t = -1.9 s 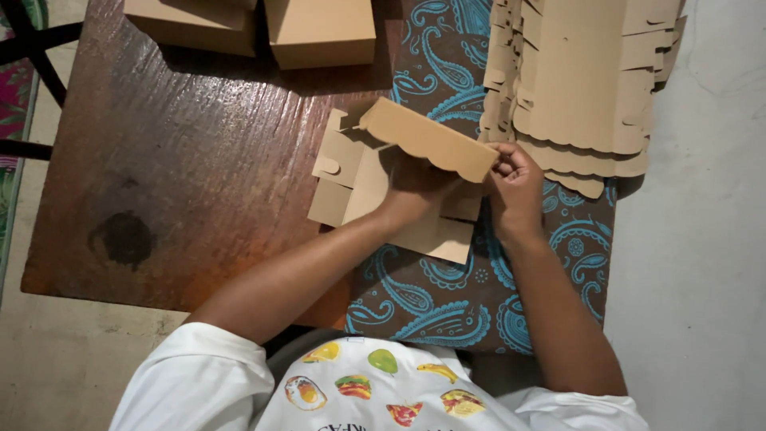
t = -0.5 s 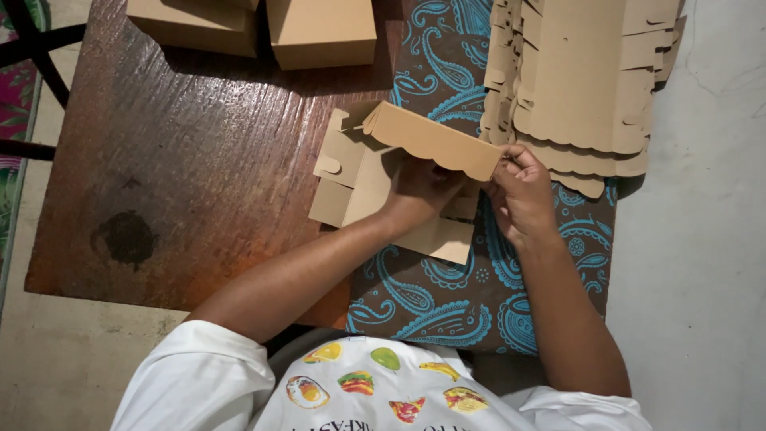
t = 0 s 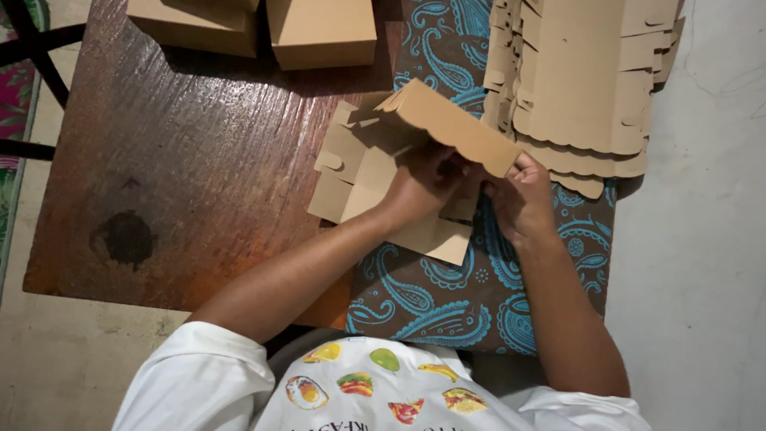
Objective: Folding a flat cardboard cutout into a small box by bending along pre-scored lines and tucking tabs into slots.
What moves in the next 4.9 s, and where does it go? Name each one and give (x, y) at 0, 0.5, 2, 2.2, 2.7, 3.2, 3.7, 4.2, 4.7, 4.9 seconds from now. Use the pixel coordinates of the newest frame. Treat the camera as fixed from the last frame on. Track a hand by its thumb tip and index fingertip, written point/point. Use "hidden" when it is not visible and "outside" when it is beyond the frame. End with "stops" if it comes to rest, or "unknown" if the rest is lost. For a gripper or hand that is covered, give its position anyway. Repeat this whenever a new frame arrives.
brown cardboard box cutout with scalloped lid: (412, 156) (413, 152) (409, 156) (409, 155) (423, 157) (434, 160) (438, 156) (439, 162) (455, 146) (458, 145)
left hand: (460, 165)/(464, 165) (465, 162)/(464, 157) (470, 169)/(467, 159) (476, 167)/(467, 163) (474, 191)/(462, 189) (340, 135)/(331, 123) (352, 153)/(339, 128) (358, 136)/(350, 128) (367, 143)/(370, 117) (376, 146)/(376, 120)
right hand: (482, 161)/(492, 153) (479, 164)/(482, 157) (483, 167)/(483, 148) (480, 169)/(474, 158) (481, 172)/(485, 166) (521, 166)/(536, 140) (360, 158)/(362, 102) (394, 159)/(390, 148) (392, 150)/(382, 135) (390, 149)/(380, 134)

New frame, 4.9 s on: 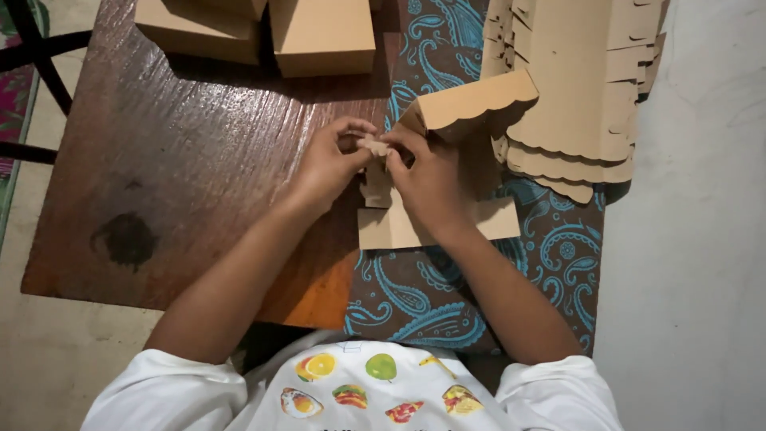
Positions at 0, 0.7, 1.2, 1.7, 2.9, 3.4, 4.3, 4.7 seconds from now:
right hand: (389, 153)/(380, 139) (386, 152)/(381, 118) (383, 151)/(377, 135) (390, 159)/(380, 119) (394, 165)/(380, 136) stops

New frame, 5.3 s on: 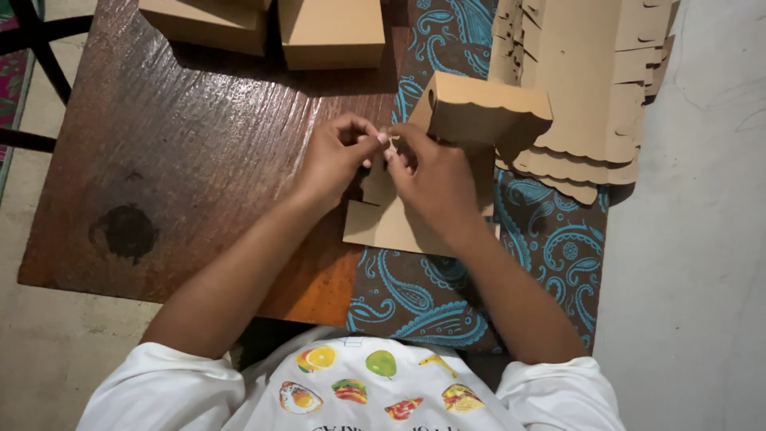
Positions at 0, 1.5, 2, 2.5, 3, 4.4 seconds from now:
brown cardboard box cutout with scalloped lid: (454, 146) (431, 160) (441, 162) (441, 161) (438, 158) (445, 145)
left hand: (385, 136)/(380, 133) (382, 133)/(377, 127) (382, 139)/(382, 136) (378, 139)/(378, 135) (377, 140)/(377, 139) (393, 144)/(396, 129)
right hand: (391, 160)/(389, 134) (386, 153)/(397, 161) (385, 149)/(398, 147) (393, 154)/(400, 156) (389, 162)/(399, 161) (399, 172)/(410, 141)

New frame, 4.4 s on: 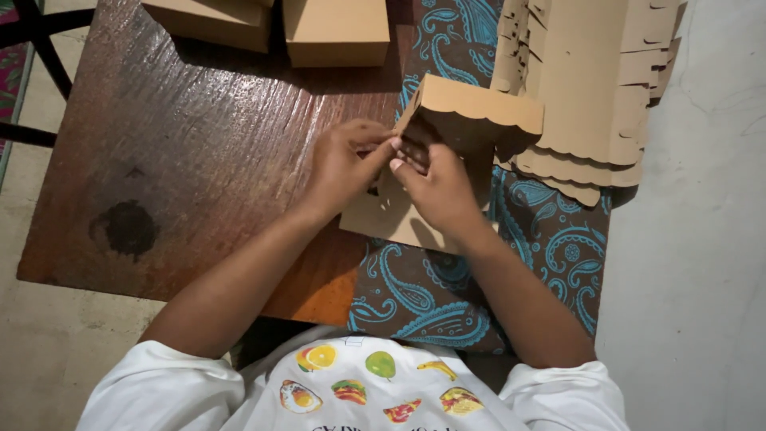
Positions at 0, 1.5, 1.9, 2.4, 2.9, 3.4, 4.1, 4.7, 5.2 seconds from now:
brown cardboard box cutout with scalloped lid: (448, 146) (442, 121) (452, 112) (447, 101) (439, 114) (446, 128) (446, 123) (448, 122) (443, 119)
left hand: (395, 145)/(398, 130) (469, 239)/(465, 196) (458, 213)/(460, 205) (461, 175)/(450, 186) (470, 181)/(455, 182) (483, 174)/(458, 172) (483, 175)/(467, 166) (474, 173)/(471, 164) (468, 178)/(469, 166)
right hand: (401, 172)/(411, 142) (472, 185)/(481, 173) (485, 174)/(479, 168) (483, 183)/(479, 167) (481, 186)/(473, 161) (475, 182)/(478, 162) (468, 176)/(485, 157) (469, 169)/(489, 150) (473, 181)/(478, 170)

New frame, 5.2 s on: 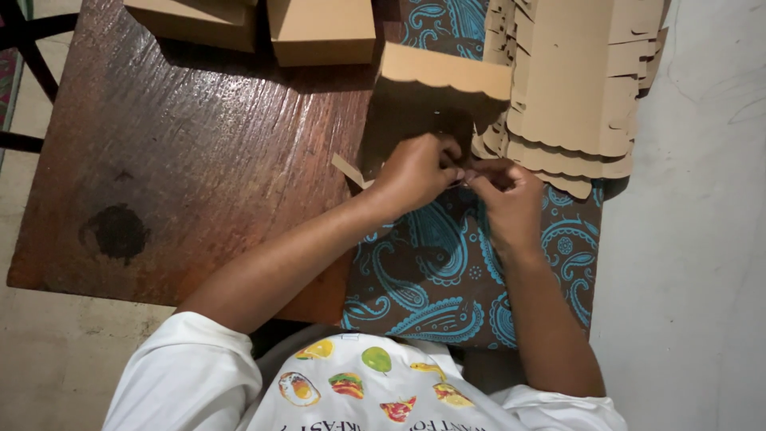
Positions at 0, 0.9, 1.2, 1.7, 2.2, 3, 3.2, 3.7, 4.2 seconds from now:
brown cardboard box cutout with scalloped lid: (431, 113) (428, 111) (428, 112) (429, 109) (433, 114) (402, 142) (399, 143) (409, 140) (433, 144)
left hand: (457, 171)/(458, 159) (460, 167)/(462, 168) (464, 164)/(462, 173) (470, 184)/(461, 185) (352, 161)/(371, 147) (357, 147)/(361, 146) (350, 150)/(360, 142) (349, 152)/(356, 128) (369, 167)/(361, 147)
right hand: (462, 175)/(467, 163) (463, 175)/(471, 164) (463, 169)/(470, 166) (465, 177)/(472, 167) (404, 194)/(404, 181) (374, 190)/(358, 178) (366, 196)/(356, 188) (387, 178)/(385, 171) (379, 179)/(395, 183)

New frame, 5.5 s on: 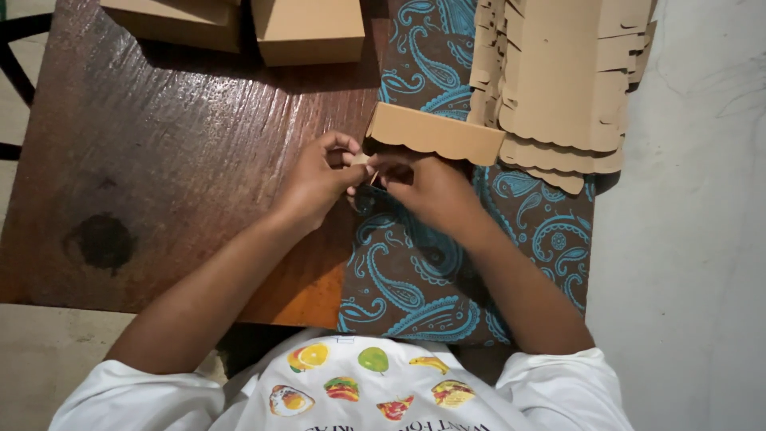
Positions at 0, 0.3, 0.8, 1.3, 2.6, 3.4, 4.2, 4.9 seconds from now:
left hand: (369, 169)/(357, 151) (369, 169)/(357, 152) (368, 171)/(358, 153) (363, 166)/(356, 151) (364, 152)/(360, 148) (359, 154)/(362, 154) (363, 171)/(366, 166) (365, 155)/(366, 153)
right hand: (369, 179)/(377, 170) (371, 174)/(386, 174) (374, 176)/(396, 189) (372, 168)/(393, 180) (375, 165)/(382, 156) (370, 170)/(391, 163) (383, 162)/(377, 155) (374, 164)/(378, 155)

